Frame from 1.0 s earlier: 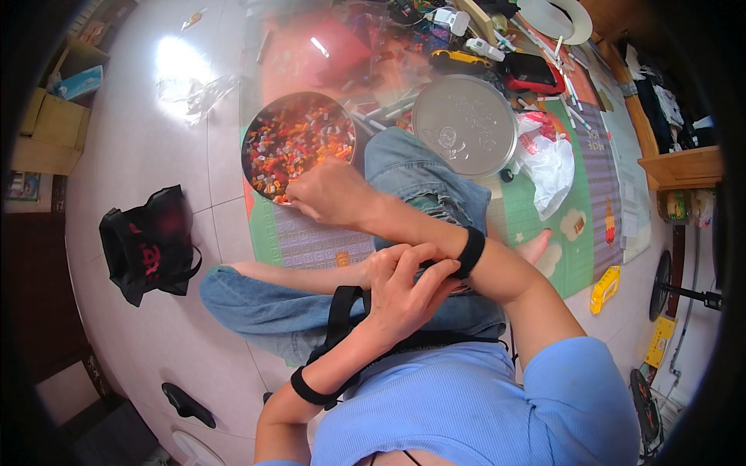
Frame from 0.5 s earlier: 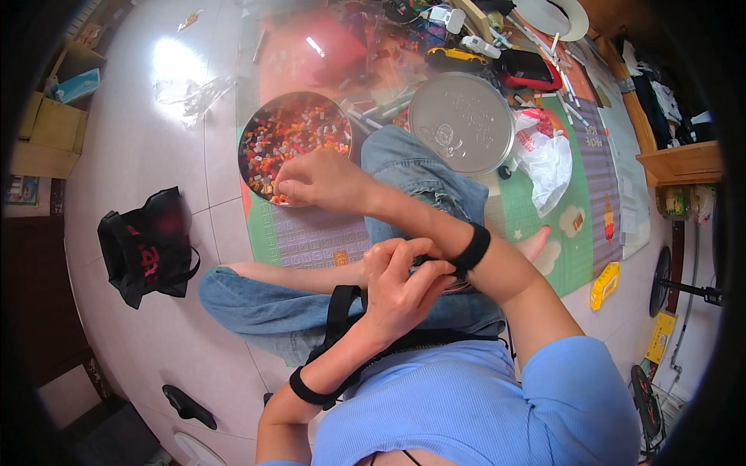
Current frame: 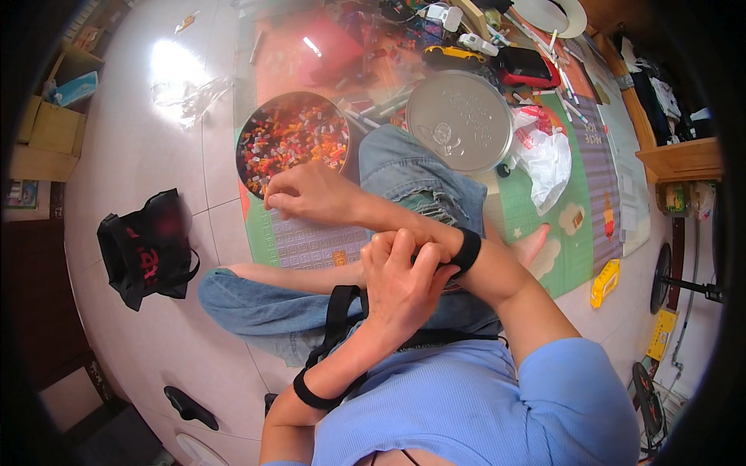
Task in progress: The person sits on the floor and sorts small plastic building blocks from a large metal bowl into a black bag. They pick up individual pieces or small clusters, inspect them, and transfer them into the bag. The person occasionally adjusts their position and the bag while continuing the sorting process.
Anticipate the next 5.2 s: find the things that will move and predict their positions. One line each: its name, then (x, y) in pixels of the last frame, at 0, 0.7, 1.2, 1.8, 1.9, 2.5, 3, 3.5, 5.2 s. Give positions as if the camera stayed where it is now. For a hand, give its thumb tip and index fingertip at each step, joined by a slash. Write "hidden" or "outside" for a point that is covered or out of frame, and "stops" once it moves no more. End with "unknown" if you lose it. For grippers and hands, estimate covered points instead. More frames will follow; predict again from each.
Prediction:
left hand: (446, 269)/(438, 257) (450, 278)/(446, 269) (450, 276)/(451, 270) (452, 263)/(447, 231) (424, 264)/(413, 233) (249, 126)/(256, 121) (248, 143)/(259, 142) (249, 146)/(271, 144) (253, 148)/(265, 148)
right hand: (275, 201)/(272, 204) (285, 166)/(287, 167) (304, 200)/(308, 198) (315, 221)/(317, 220) (317, 214)/(317, 211) (326, 154)/(324, 149) (324, 154)/(320, 148) (308, 150)/(310, 149) (336, 144)/(337, 139)

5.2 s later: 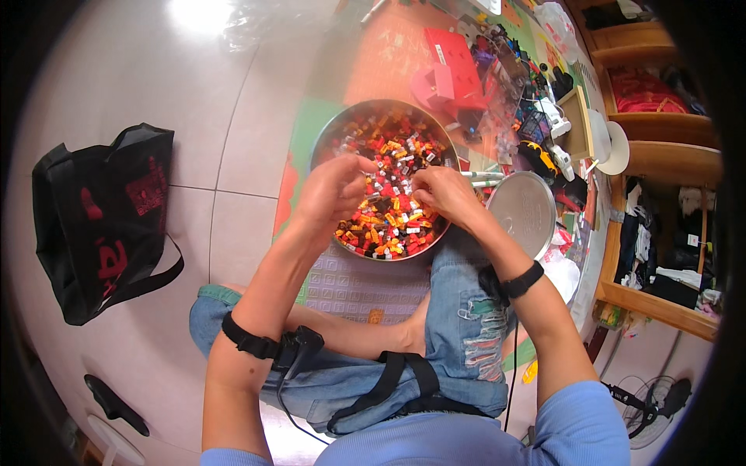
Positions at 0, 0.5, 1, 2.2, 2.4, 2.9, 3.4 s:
left hand: (356, 158)/(374, 169) (365, 166)/(384, 181) (375, 166)/(389, 195) (379, 168)/(384, 198) (380, 171)/(378, 197) (383, 172)/(391, 207) (377, 168)/(379, 195)
right hand: (422, 192)/(423, 185) (428, 191)/(425, 188) (431, 194)/(428, 188) (418, 210)/(418, 203) (418, 220)/(418, 208) (415, 199)/(403, 190) (413, 208)/(413, 203)

